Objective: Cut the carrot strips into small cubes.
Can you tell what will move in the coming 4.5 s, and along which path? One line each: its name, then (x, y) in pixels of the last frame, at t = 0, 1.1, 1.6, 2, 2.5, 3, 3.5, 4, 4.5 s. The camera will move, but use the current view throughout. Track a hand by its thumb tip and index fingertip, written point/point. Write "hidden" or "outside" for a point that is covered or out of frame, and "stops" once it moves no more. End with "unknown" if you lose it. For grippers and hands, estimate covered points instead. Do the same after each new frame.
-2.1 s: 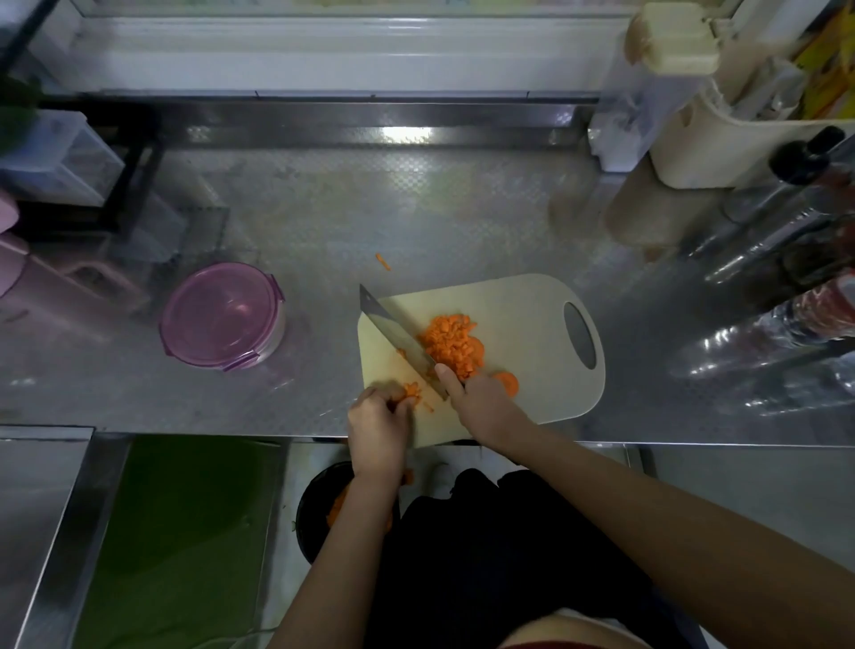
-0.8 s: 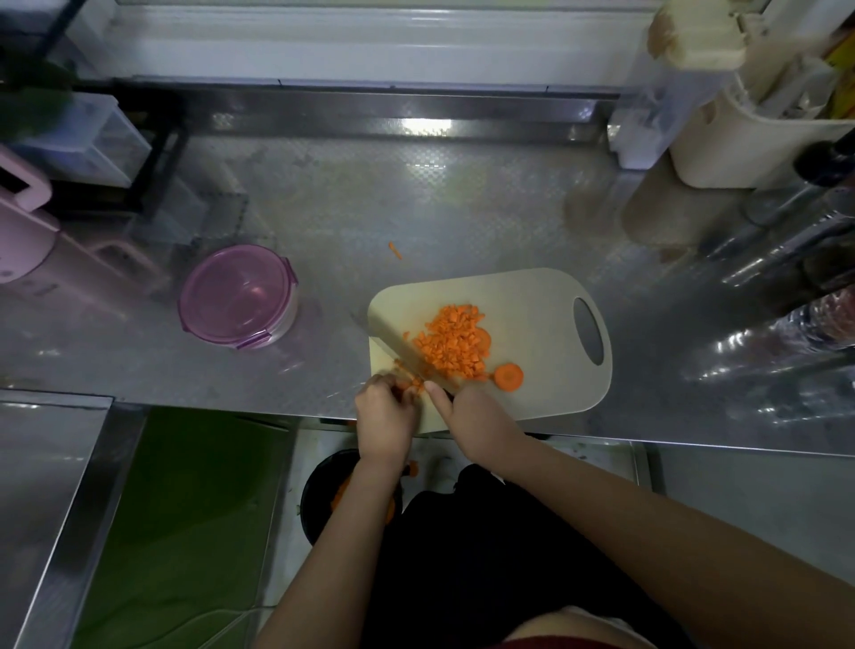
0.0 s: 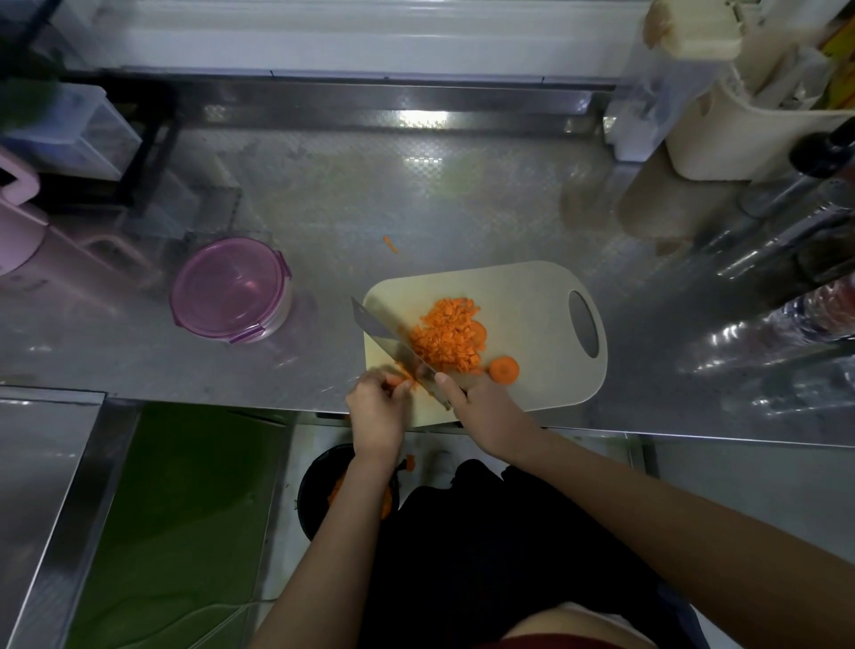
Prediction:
cleaver with black handle: (403, 353) (436, 301) (515, 286) (513, 289) (516, 296) (525, 297) (533, 302) (521, 306) (393, 357)
pile of diced carrot: (449, 335) (449, 335) (476, 339) (474, 347) (457, 333) stops
small bunch of carrot strips: (399, 379) (412, 366) hidden hidden hidden hidden hidden hidden hidden
thick round carrot slice: (504, 369) (504, 369) (504, 369) (504, 369) (504, 369) (504, 369) (513, 368) (484, 360) (363, 370)
thin carrot slice: (478, 332) hidden hidden (472, 341) (437, 318) (475, 325) hidden hidden hidden
left hand: (408, 382)/(408, 385) (405, 378)/(414, 366) (478, 329)/(496, 309) (467, 349)/(471, 324) (444, 335)/(430, 323) (470, 328)/(475, 324) (511, 360)/(511, 345) (484, 365)/(489, 354) (368, 368)/(368, 366)
right hand: (435, 373)/(448, 404) (465, 333)/(478, 385) (534, 315)/(528, 364) (533, 318)/(525, 371) (538, 325)/(529, 374) (546, 328)/(536, 378) (554, 333)/(549, 386) (544, 341)/(546, 393) (418, 371)/(436, 425)

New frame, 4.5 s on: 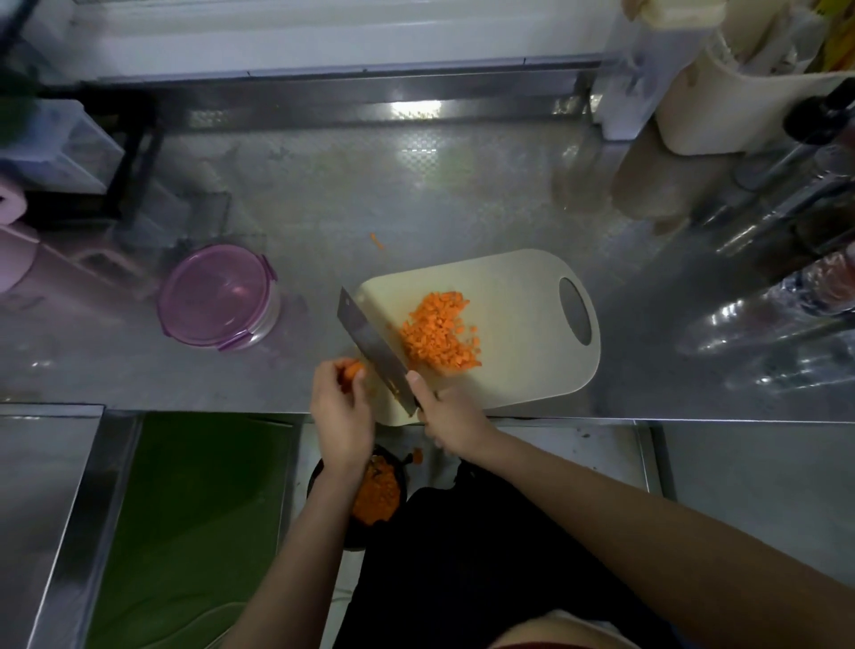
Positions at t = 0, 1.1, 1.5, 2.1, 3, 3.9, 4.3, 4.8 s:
cleaver with black handle: (381, 356) (408, 332) (412, 336) (403, 329) (408, 334) (405, 339) (409, 338) (402, 338)
thick round carrot slice: (353, 371) (407, 360) stops
left hand: (357, 368)/(357, 366) (404, 362)/(395, 351) (410, 365)/(406, 357) stops
right hand: (407, 368)/(427, 422) (435, 355)/(451, 400) (440, 354)/(452, 399) (427, 362)/(443, 386) (439, 352)/(451, 398) (429, 371)/(440, 392) (434, 371)/(442, 380) (428, 364)/(441, 405)

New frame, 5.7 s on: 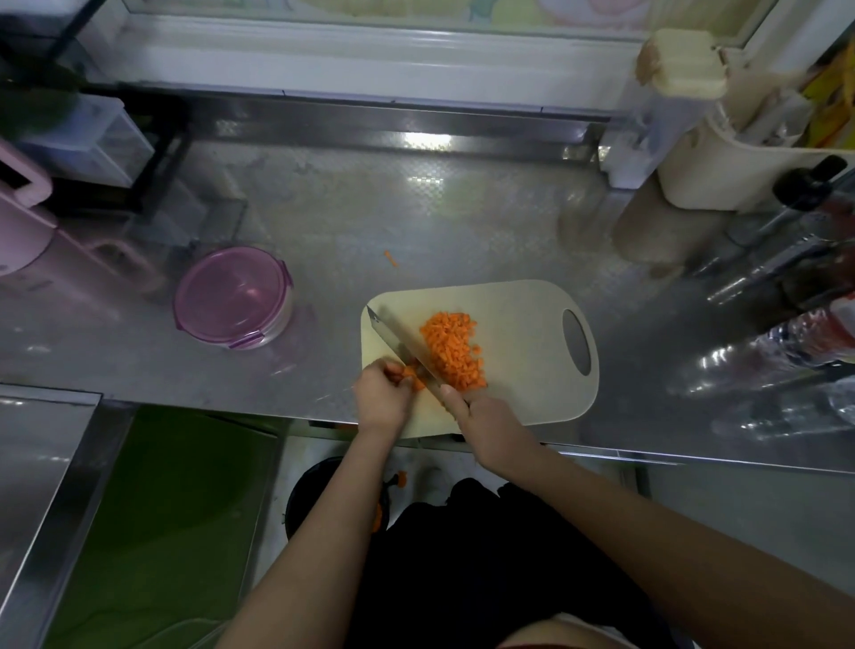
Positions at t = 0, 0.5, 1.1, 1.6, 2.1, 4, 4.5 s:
cleaver with black handle: (413, 360) (406, 361) (412, 345) (407, 357) (402, 360) (393, 350) (437, 309)
right hand: (442, 385)/(453, 423) (425, 392)/(451, 428) (436, 362)/(456, 412) (433, 376)/(453, 425) (419, 384)/(436, 412) (415, 369)/(433, 413) (464, 336)/(478, 387)

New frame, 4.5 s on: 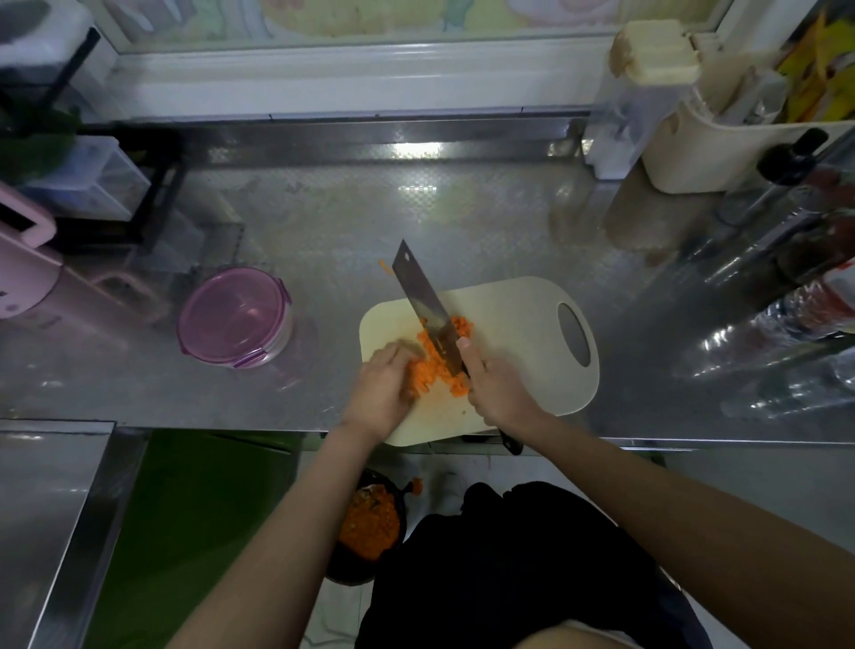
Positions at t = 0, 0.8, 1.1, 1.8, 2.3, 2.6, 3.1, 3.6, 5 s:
cleaver with black handle: (432, 313) (427, 342) (408, 352) (406, 352) (391, 345) (403, 331) (404, 353) (398, 366) (399, 367)
thick round carrot slice: (421, 376) (411, 380) (412, 383) (412, 380) (410, 378) (411, 382) (408, 382) stops
left hand: (408, 390)/(419, 358) (419, 387)/(401, 359) (418, 394)/(401, 367) (412, 388)/(406, 385) (406, 390)/(406, 391) (404, 389)/(404, 371) (403, 385)/(400, 372) (396, 390)/(403, 385) (397, 389)/(398, 389)
right hand: (460, 337)/(477, 386) (447, 364)/(467, 398) (431, 378)/(456, 408) (430, 377)/(455, 421) (414, 361)/(431, 406) (431, 353)/(454, 398) (432, 378)/(452, 426) (412, 380)/(439, 421) (416, 387)/(449, 426)

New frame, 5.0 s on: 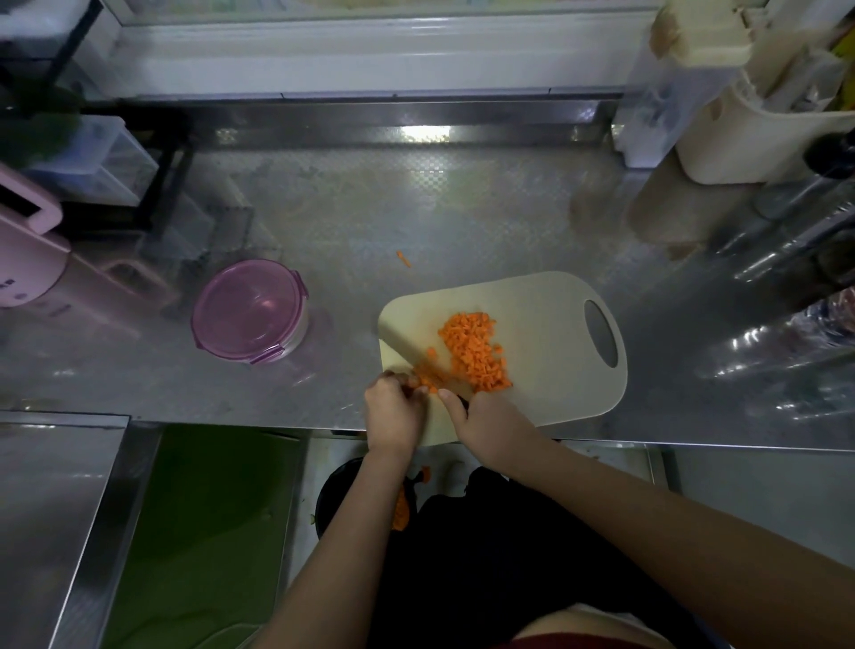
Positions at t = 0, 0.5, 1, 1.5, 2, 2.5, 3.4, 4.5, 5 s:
cleaver with black handle: (422, 367) (415, 363) (415, 359) (415, 377) (417, 348) (413, 363) (407, 355) (465, 320) (470, 317)
left hand: (417, 387)/(418, 387) (416, 387)/(419, 393) (421, 392)/(416, 384) (409, 393)/(410, 395) (422, 395)/(419, 394) (420, 396)/(421, 397) (416, 395)/(417, 397) (487, 385)/(473, 332) (475, 365)/(465, 312)
right hand: (440, 387)/(474, 429) (430, 372)/(453, 415) (446, 371)/(478, 422) (429, 388)/(464, 435) (446, 364)/(475, 413) (446, 382)/(480, 428) (436, 372)/(466, 422) (502, 344)/(499, 399) (505, 346)/(507, 401)

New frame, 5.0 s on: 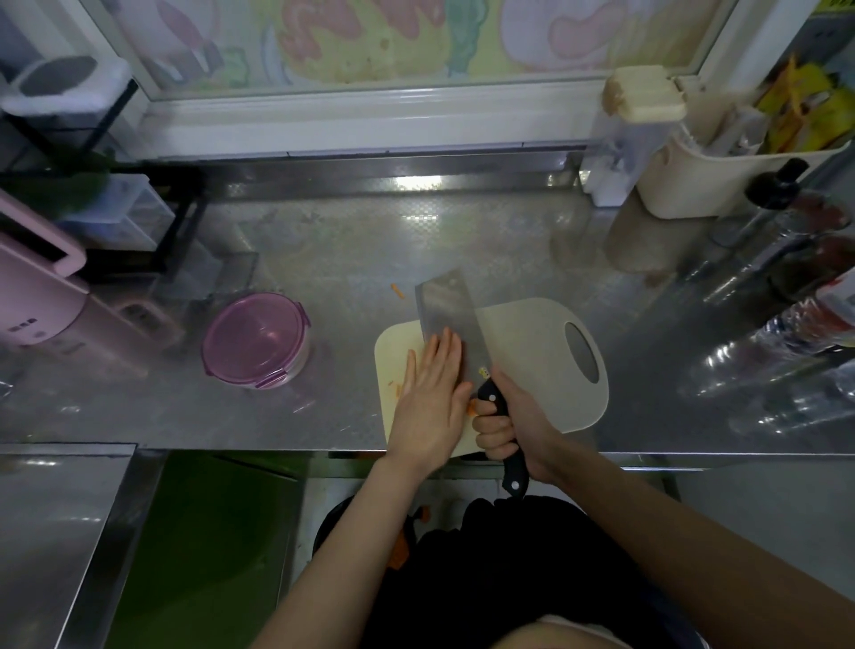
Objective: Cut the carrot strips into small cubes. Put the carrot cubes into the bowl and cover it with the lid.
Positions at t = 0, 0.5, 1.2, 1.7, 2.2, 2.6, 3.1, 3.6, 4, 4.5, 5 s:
cleaver with black handle: (457, 335) (462, 355) (426, 367) (448, 399) (460, 392) (474, 401) (470, 416) (495, 390) (500, 384) (523, 368) (657, 341)
pile of diced carrot: (465, 367) (465, 367) (465, 367) (472, 356) (463, 352) (470, 353) (478, 362) (484, 347) (477, 372) stops
left hand: (463, 377)/(453, 331) (398, 382)/(414, 361) (467, 399)/(480, 371) (460, 355)/(465, 326) (468, 397)/(473, 363) (479, 367)/(469, 321) (475, 332)/(462, 331) (479, 358)/(489, 342) (446, 339)/(397, 305) (417, 344)/(416, 342) (536, 412)/(528, 404)
right hand: (490, 360)/(493, 409) (497, 361)/(496, 408) (474, 390)/(480, 388) (475, 414)/(505, 426) (500, 412)/(529, 432) (512, 422)/(532, 426) (508, 436)/(524, 431) (529, 419)/(539, 416) (543, 419)/(554, 417) (567, 417)/(581, 423) (673, 354)/(657, 397)

